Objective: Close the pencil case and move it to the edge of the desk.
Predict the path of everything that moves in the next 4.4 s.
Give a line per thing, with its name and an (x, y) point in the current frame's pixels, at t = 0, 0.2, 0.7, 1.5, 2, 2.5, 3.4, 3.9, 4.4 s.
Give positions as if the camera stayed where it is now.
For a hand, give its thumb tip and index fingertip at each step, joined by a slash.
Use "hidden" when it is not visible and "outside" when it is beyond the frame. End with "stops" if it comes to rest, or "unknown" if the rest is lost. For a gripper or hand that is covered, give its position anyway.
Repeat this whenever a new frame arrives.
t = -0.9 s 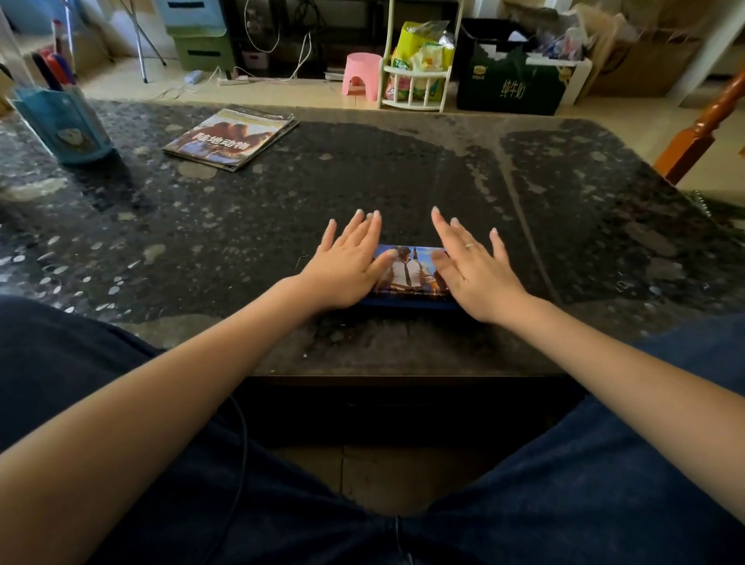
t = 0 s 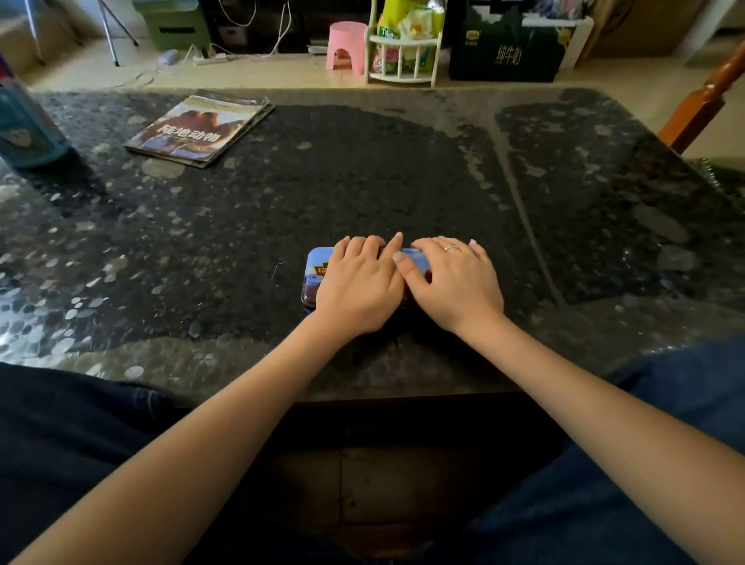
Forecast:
blue printed pencil case: (399, 277) (402, 277) (395, 280) (394, 280) (393, 278) (394, 255) (345, 223) (113, 174) (39, 164)
left hand: (402, 260)/(395, 231) (366, 224)/(368, 217) (351, 240)/(358, 227) (343, 318)/(332, 241) (341, 320)/(330, 244) (364, 297)/(326, 225) (300, 221)/(300, 234) outside/(23, 197) outside
right hand: (399, 252)/(414, 246) (445, 218)/(432, 245) (427, 241)/(435, 230) (445, 305)/(447, 233) (444, 305)/(449, 233) (493, 187)/(476, 236) (418, 174)/(416, 224) (189, 136)/(199, 178) (104, 121)/(125, 143)

